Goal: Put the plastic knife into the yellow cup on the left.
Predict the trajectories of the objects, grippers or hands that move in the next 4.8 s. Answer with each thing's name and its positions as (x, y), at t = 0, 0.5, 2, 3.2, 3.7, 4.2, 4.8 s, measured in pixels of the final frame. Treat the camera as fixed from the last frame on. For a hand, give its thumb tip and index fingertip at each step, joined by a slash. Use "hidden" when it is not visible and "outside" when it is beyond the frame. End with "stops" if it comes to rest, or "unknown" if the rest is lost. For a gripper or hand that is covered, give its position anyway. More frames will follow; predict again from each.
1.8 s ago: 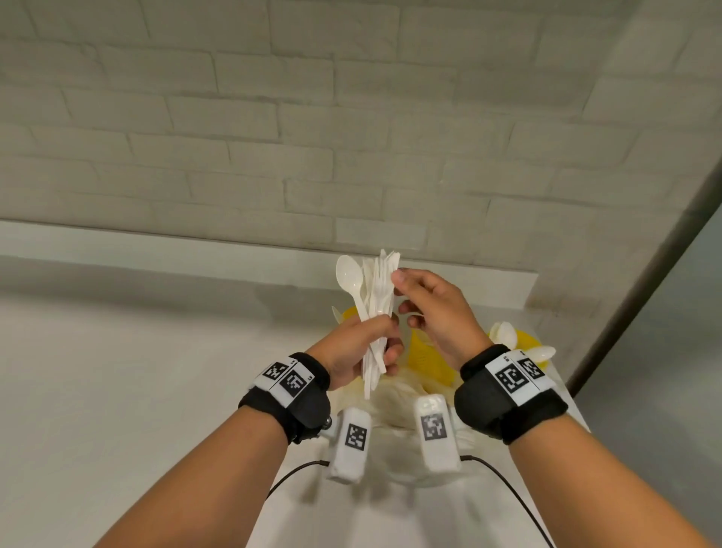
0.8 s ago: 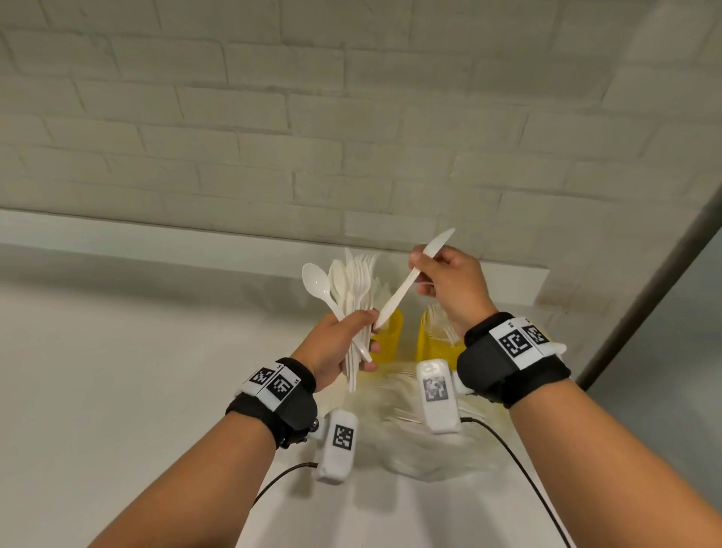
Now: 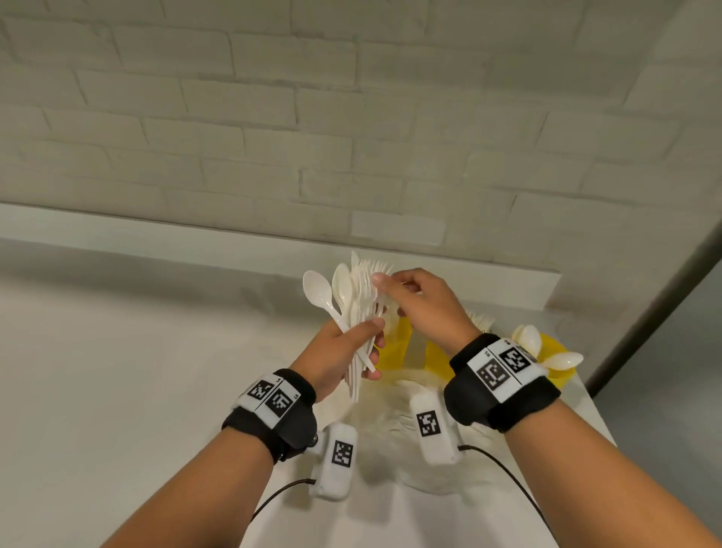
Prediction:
bunch of white plastic cutlery: (354, 316) (396, 322) (409, 313) (414, 323) (422, 312) (423, 319) (408, 317)
stack of white plastic forks: (372, 305) (429, 319) (480, 292) hidden hidden hidden hidden
left hand: (382, 320)/(389, 321) (428, 318)/(441, 323) (439, 308)/(448, 319) (447, 321)/(456, 327) (452, 335)/(465, 325) (457, 313)/(464, 332) (442, 307)/(465, 325)
right hand: (376, 273)/(390, 274) (425, 298)/(416, 295) (464, 286)/(470, 280) (439, 320)/(464, 292) (408, 323)/(432, 305) (427, 303)/(453, 299) (438, 299)/(441, 292)

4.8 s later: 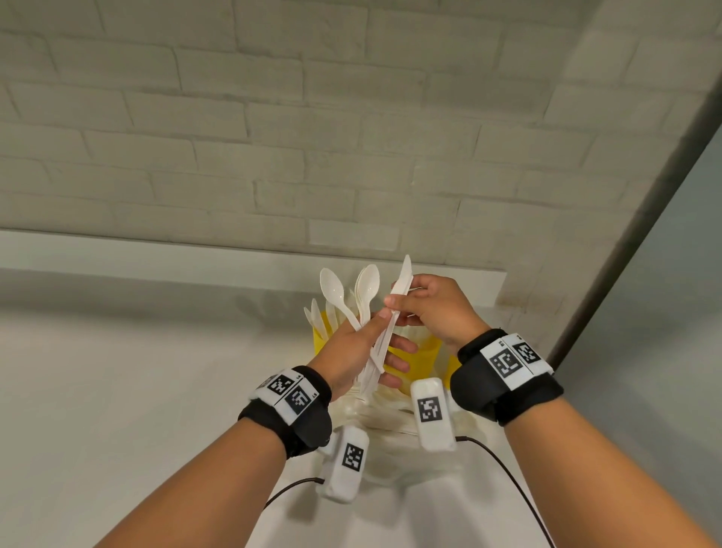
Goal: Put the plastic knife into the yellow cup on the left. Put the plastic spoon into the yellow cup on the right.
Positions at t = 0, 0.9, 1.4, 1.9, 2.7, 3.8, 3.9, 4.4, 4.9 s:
bunch of white plastic cutlery: (359, 318) (305, 311) (319, 293) hidden hidden hidden hidden hidden hidden
white plastic knives: (390, 319) (362, 274) hidden hidden hidden hidden hidden hidden hidden
clear plastic cutlery bag: (395, 434) (395, 434) (395, 434) (395, 434) (395, 434) hidden hidden (369, 442) (365, 442)
bunch of white plastic cutlery: hidden hidden hidden hidden hidden (402, 414) (402, 414) (402, 414) (371, 403)
left hand: (390, 306)/(413, 322) (336, 321)/(336, 320) (330, 293)/(335, 305) unknown
right hand: (386, 299)/(390, 292) (359, 259)/(369, 247) (345, 315)/(353, 296) unknown

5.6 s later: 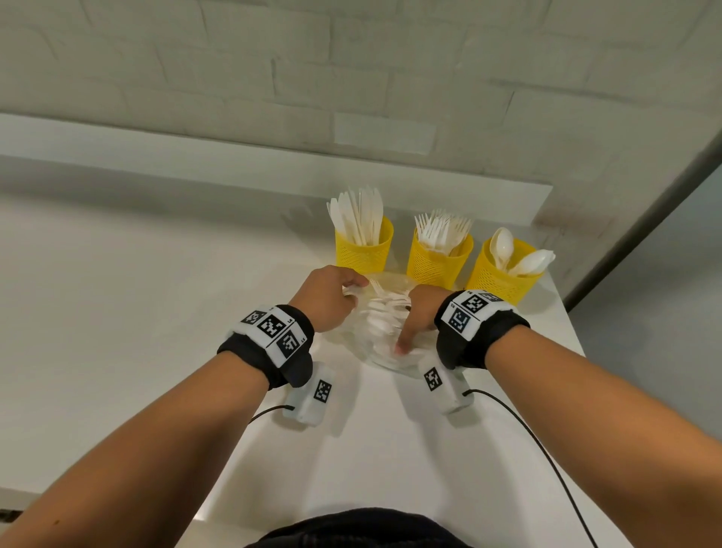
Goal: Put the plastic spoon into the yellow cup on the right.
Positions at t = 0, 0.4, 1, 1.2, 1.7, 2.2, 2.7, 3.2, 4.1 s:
clear plastic cutlery bag: (379, 325) (378, 324) (387, 328) (389, 327) (410, 315) stops
bunch of white plastic cutlery: (389, 311) (387, 307) (406, 288) (405, 282) (423, 234) (436, 228) (435, 231) (425, 239) (416, 234)
white plastic spoons: hidden hidden hidden hidden hidden (408, 200) (398, 214) (378, 228) (368, 228)
left hand: (350, 295)/(367, 282) (341, 292)/(360, 281) (322, 291)/(345, 280) (336, 285)/(357, 280) (378, 233)/(374, 209) (405, 198)/(408, 197) (400, 198)/(401, 191) (412, 203)/(391, 202) (390, 184)/(387, 191)
right hand: (395, 353)/(409, 330) (389, 350)/(394, 328) (396, 319)/(403, 301) (397, 311)/(404, 302) (404, 255)/(409, 253) (414, 230)/(411, 229) (408, 230)/(404, 223) (401, 243)/(397, 243) (382, 246)/(387, 241)

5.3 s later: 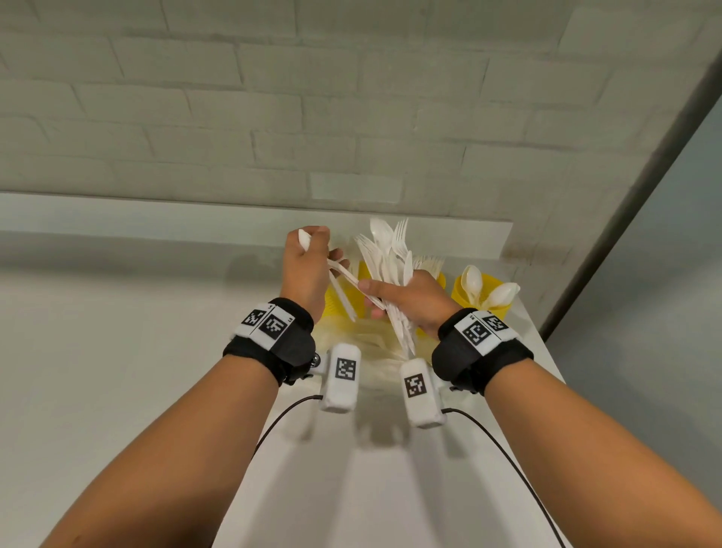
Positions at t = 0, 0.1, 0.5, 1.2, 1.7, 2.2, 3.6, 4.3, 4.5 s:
bunch of white plastic cutlery: (394, 285) (395, 284) (395, 271) (395, 286) (479, 266) (564, 291) (421, 278) (360, 235) (361, 245)
white plastic spoons: (331, 273) (331, 272) (359, 271) (362, 257) (417, 231) (492, 265) hidden hidden hidden
left hand: (325, 231)/(325, 232) (327, 232)/(326, 226) (408, 264)/(387, 269) (372, 237)/(379, 237) (428, 174)/(410, 192) (527, 247)/(494, 243) (431, 240)/(450, 271) (369, 207)/(370, 215) (386, 225)/(374, 238)
right hand: (359, 282)/(365, 291) (362, 281)/(367, 293) (379, 283)/(371, 288) (375, 299)/(378, 313) (449, 260)/(455, 275) (530, 283)/(530, 290) (402, 268)/(398, 288) (399, 247)/(391, 273) (413, 232)/(402, 256)

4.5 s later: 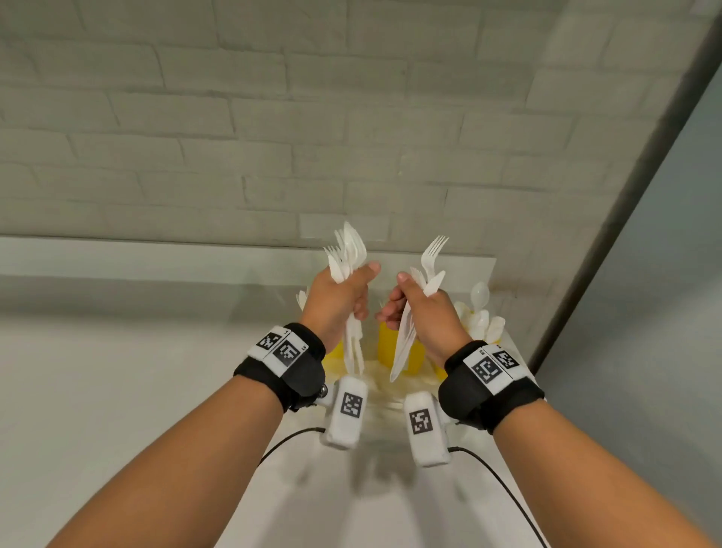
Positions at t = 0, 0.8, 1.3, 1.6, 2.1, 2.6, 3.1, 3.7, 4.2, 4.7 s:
bunch of white plastic cutlery: (350, 288) (367, 319) (317, 321) (292, 321) (265, 316) (277, 316) (332, 320) (369, 328) (354, 327) (355, 308)
white plastic knife: (414, 319) (408, 318) (366, 295) (342, 283) (342, 265) hidden hidden hidden hidden hidden
stack of white plastic forks: hidden hidden hidden hidden (298, 277) (310, 278) (370, 295) (398, 313) (393, 302) (432, 241)
left hand: (374, 268)/(363, 281) (398, 316)/(400, 324) (344, 313)/(355, 316) (318, 319)/(327, 318) (283, 307)/(289, 302) (295, 309)/(303, 304) (356, 312)/(369, 308) (396, 326)/(405, 328) (388, 315)/(394, 319) (379, 292)/(386, 294)
right hand: (400, 275)/(391, 299) (388, 262)/(390, 295) (345, 259)/(361, 281) (312, 252)/(345, 273) (316, 243)/(345, 253) (328, 295)/(335, 276) (364, 278)/(371, 261) (394, 300)/(388, 292) (387, 282)/(385, 275) (428, 224)/(434, 220)

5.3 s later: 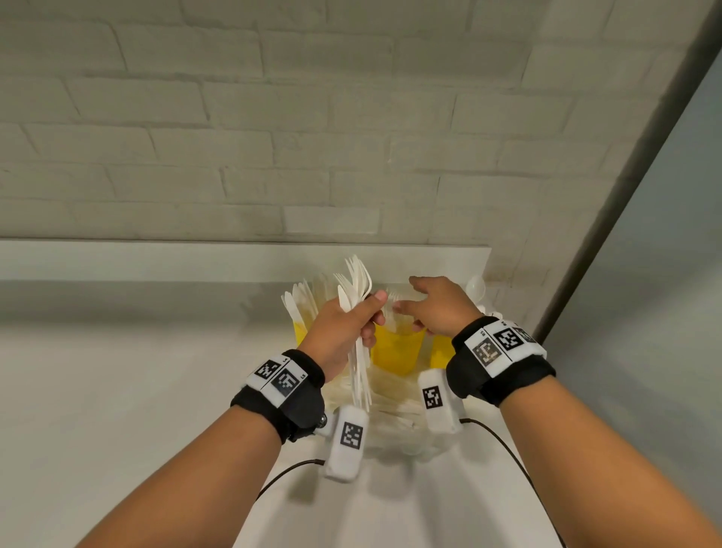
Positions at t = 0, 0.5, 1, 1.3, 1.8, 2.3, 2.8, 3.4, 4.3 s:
bunch of white plastic cutlery: (358, 320) (380, 327) (382, 330) (376, 328) (379, 324) (358, 332) (356, 328) (365, 327) (359, 324)
few white plastic forks: hidden hidden (403, 307) (401, 300) (401, 293) (429, 255) (406, 294) hidden hidden
left hand: (384, 292)/(385, 305) (411, 303)/(416, 317) (399, 293)/(418, 312) (394, 289)/(413, 311) (393, 285)/(407, 304) (371, 299)/(387, 309) (367, 291)/(382, 302) (388, 295)/(394, 311) (381, 308)/(390, 306)
right hand: (392, 302)/(411, 275) (379, 281)/(384, 297) (391, 281)/(391, 280) (390, 291)/(390, 275) (385, 280)/(391, 270) (422, 237)/(428, 225) (393, 309)/(402, 282) (365, 287)/(368, 301) (360, 293)/(363, 290)

